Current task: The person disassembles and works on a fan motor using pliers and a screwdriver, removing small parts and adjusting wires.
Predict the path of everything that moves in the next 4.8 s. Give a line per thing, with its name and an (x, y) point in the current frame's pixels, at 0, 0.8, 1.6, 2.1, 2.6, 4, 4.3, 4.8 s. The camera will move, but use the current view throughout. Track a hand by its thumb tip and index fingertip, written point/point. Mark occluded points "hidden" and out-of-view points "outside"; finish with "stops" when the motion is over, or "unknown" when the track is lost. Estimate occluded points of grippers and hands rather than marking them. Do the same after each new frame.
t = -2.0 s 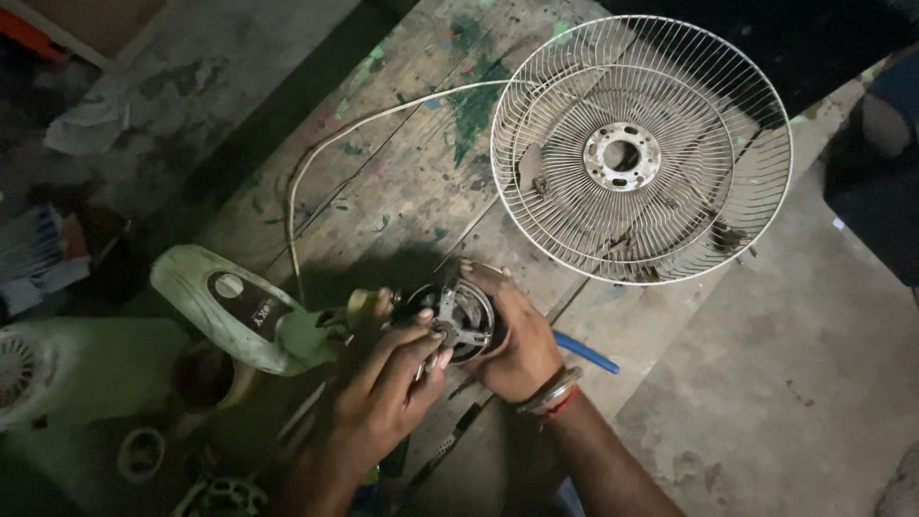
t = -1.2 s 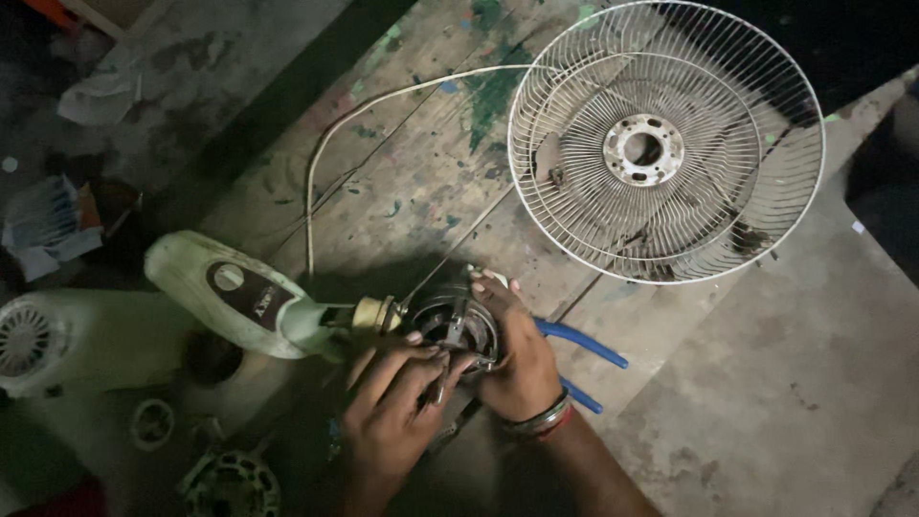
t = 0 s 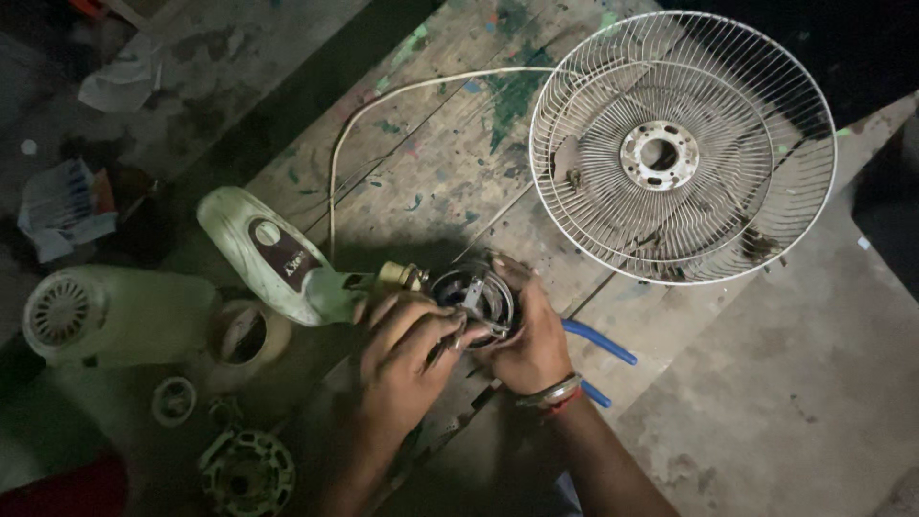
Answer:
metal fan motor: (477, 304) (465, 308) (450, 317) (449, 315) (453, 312) (470, 231) (470, 234) (482, 277)
white fan base with cord: (277, 258) (268, 252) (254, 261) (260, 255) (256, 251) (275, 223) (270, 220) (325, 219)
left hand: (475, 333)/(457, 321) (448, 360)/(419, 272) (416, 318)/(405, 263) (415, 313)/(401, 258) (406, 311)/(395, 263) (413, 220)/(405, 179) (413, 225)/(404, 183) (454, 231)/(446, 198)
right hand: (468, 334)/(502, 266) (468, 340)/(504, 263) (476, 332)/(504, 281) (467, 335)/(504, 277) (472, 335)/(498, 263) (478, 265)/(504, 225) (477, 277)/(496, 242) (510, 308)/(571, 253)

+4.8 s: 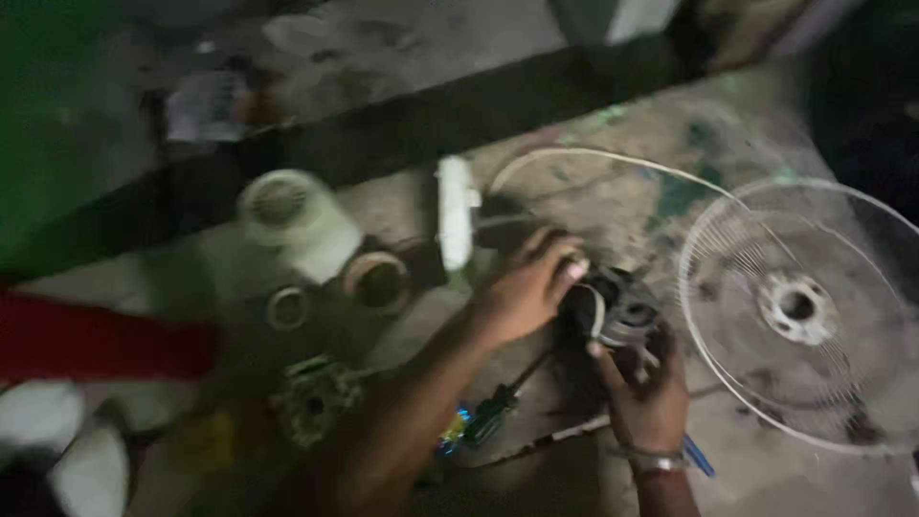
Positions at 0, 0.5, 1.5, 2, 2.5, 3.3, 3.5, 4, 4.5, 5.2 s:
metal fan motor: (620, 313) (561, 270) (601, 257) (600, 252) (607, 242) (609, 235) (610, 233) (611, 234) (604, 234) (586, 273)
white fan base with cord: (462, 218) (454, 210) (452, 208) (457, 198) (459, 181) (461, 189) (460, 187) (461, 187) (454, 189) (450, 205)
green-handled screwdriver: (503, 402) (511, 351) (713, 364) (666, 359) (690, 329) (671, 317) (663, 312) (647, 316) (651, 316) (690, 356)
left hand: (577, 267)/(574, 238) (427, 323)/(414, 272) (599, 292)/(566, 204) (603, 290)/(568, 201) (610, 263)/(581, 182) (613, 265)/(586, 180) (612, 263)/(581, 187) (614, 261)/(587, 188) (607, 257)/(575, 198) (579, 312)/(576, 222)
right hand: (595, 349)/(655, 321) (516, 366)/(535, 366) (662, 398)/(662, 359) (627, 394)/(635, 359) (641, 359)/(656, 316) (626, 350)/(642, 307) (614, 357)/(636, 306) (607, 337)/(609, 313) (614, 331)/(623, 321) (639, 375)/(639, 335)

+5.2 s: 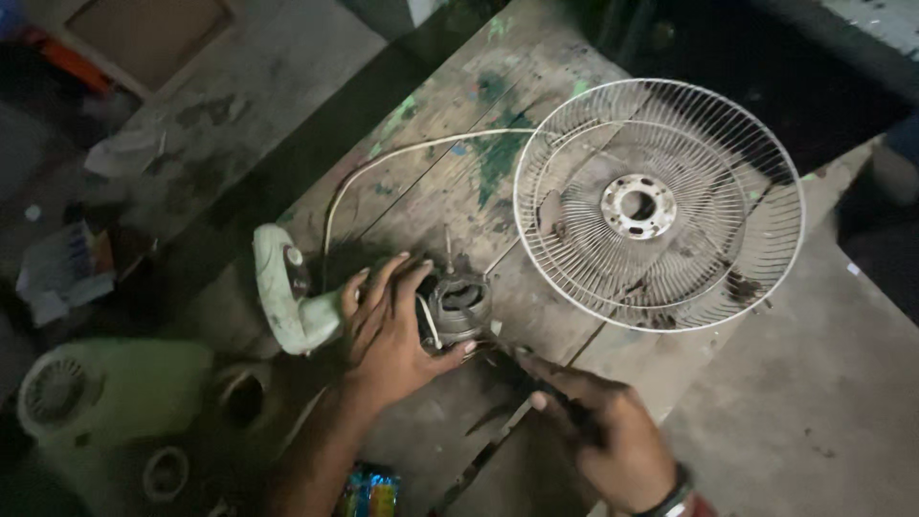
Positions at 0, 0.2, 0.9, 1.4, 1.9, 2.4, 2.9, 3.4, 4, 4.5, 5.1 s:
metal fan motor: (458, 307) (457, 312) (449, 321) (452, 323) (457, 325) (454, 331) (455, 326) (450, 326) (471, 272) (474, 270) (478, 246)
white fan base with cord: (292, 299) (288, 301) (277, 299) (285, 291) (293, 287) (292, 288) (296, 283) (296, 283) (309, 252) stops
green-handled screwdriver: (546, 385) (542, 383) (509, 395) (517, 399) (582, 400) (550, 367) (542, 354) (547, 354) (552, 365) (560, 386) (572, 378)
left hand: (468, 349)/(424, 262) (471, 360)/(416, 267) (461, 367)/(395, 266) (452, 377)/(403, 270) (466, 379)/(413, 273) (455, 382)/(409, 277) (460, 372)/(412, 271) (446, 376)/(410, 276) (483, 309)/(436, 226) (422, 349)/(459, 224) (461, 300)/(455, 185)
right hand: (536, 402)/(523, 358) (568, 424)/(535, 360) (532, 439)/(516, 373) (554, 457)/(523, 379) (597, 441)/(581, 387) (596, 417)/(554, 356) (551, 379)/(544, 359) (573, 391)/(551, 350) (585, 414)/(572, 370) (567, 407)/(563, 386) (587, 395)/(566, 378)

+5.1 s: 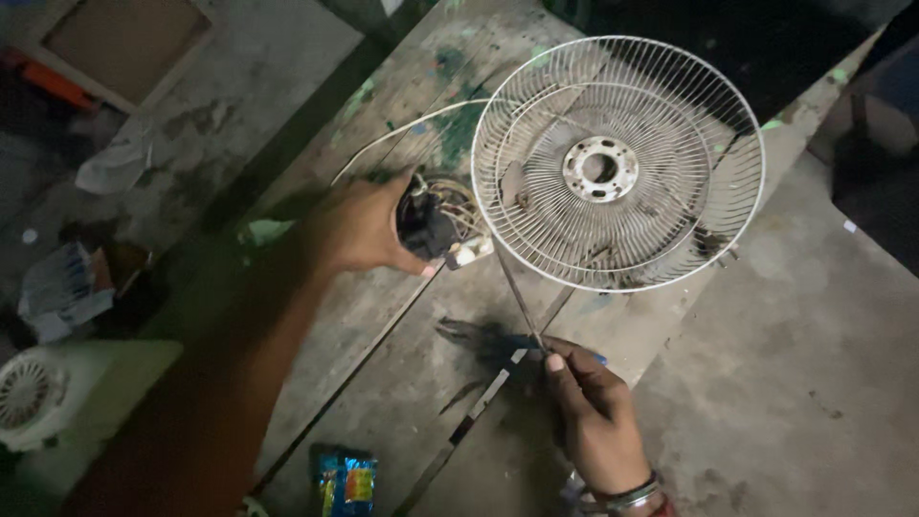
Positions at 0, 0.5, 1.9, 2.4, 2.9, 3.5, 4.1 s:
metal fan motor: (437, 221) (428, 223) (439, 236) (440, 235) (434, 250) (408, 302) (405, 304)
white fan base with cord: (266, 233) (259, 235) (284, 225) (282, 217) (273, 238) (245, 258) (241, 269)
green-handled screwdriver: (541, 345) (500, 317) (536, 325) (540, 312) (555, 312) (574, 311) (574, 311)
left hand: (423, 276)/(409, 164) (422, 287)/(396, 160) (436, 257)/(418, 180) (436, 257)/(415, 180) (451, 272)/(408, 209) (428, 356)/(381, 266) (419, 347)/(382, 268)
right hand: (553, 359)/(535, 345) (506, 339)/(509, 323) (552, 341)/(536, 318) (570, 333)/(538, 306) (583, 369)/(580, 318) (553, 404)/(545, 338) (483, 423)/(504, 339)

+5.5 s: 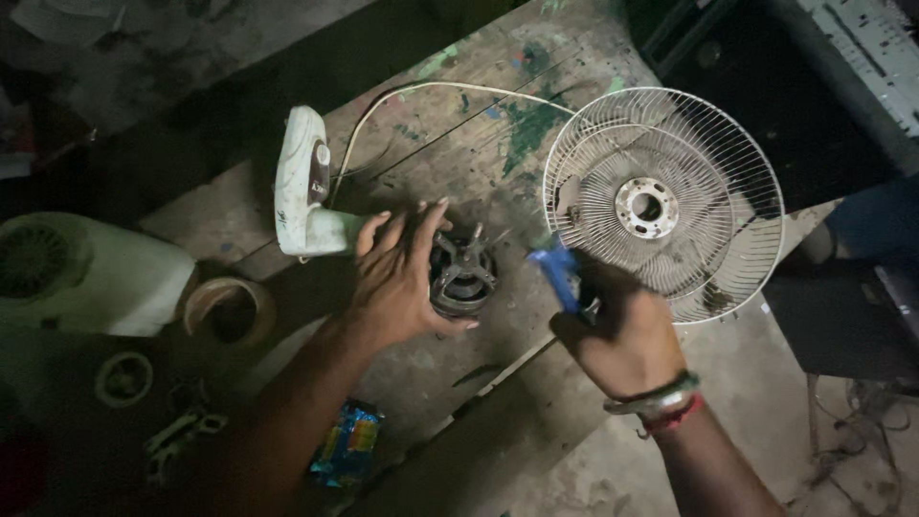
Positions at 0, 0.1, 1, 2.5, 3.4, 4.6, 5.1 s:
metal fan motor: (462, 274) (463, 276) (460, 276) (445, 302) stops
white fan base with cord: (307, 191) (307, 192) (303, 191) (290, 197) stops
blue-handled pliers: (557, 267) (560, 267) (569, 230) (534, 287) (510, 298) (519, 266) (579, 316)
left hand: (468, 331)/(435, 196) (469, 331)/(437, 199) (466, 327)/(442, 206) (457, 339)/(425, 262) (454, 342)/(425, 263) (461, 337)/(425, 264) (455, 350)/(426, 261)
right hand: (561, 323)/(574, 247) (558, 328)/(560, 252) (565, 303)/(586, 247) (536, 354)/(571, 270) (524, 347)/(539, 272) (530, 338)/(547, 254) (560, 371)/(588, 321)

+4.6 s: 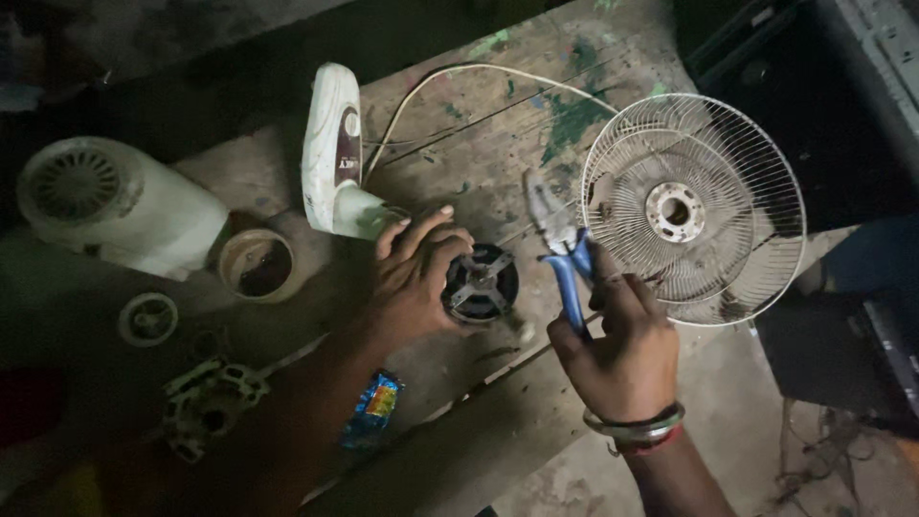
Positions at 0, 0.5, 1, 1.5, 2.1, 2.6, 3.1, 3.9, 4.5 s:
metal fan motor: (480, 284) (477, 283) (468, 294) (554, 246) (547, 242) (546, 245) (555, 243) (559, 249) (550, 247)
white fan base with cord: (337, 158) (338, 161) (346, 153) (338, 230) (321, 237) (320, 236) (332, 231) (341, 236) (332, 231)
blue-handled pliers: (566, 256) (606, 311) (566, 378) (588, 371) (609, 337) (610, 342) (608, 334) (608, 295) (585, 310)
left hand: (487, 320)/(465, 244) (480, 331)/(466, 241) (423, 282)/(456, 242) (502, 261)/(502, 211) (485, 259)/(494, 207) (494, 232)/(494, 217) (501, 231)/(499, 217) (498, 254)/(495, 227) (501, 229)/(500, 208)
right hand: (564, 325)/(594, 247) (580, 363)/(611, 318) (547, 429)/(564, 388) (564, 424)/(588, 380) (587, 393)/(641, 340) (576, 393)/(632, 340) (574, 386)/(633, 333) (569, 360)/(633, 302) (565, 370)/(623, 313)

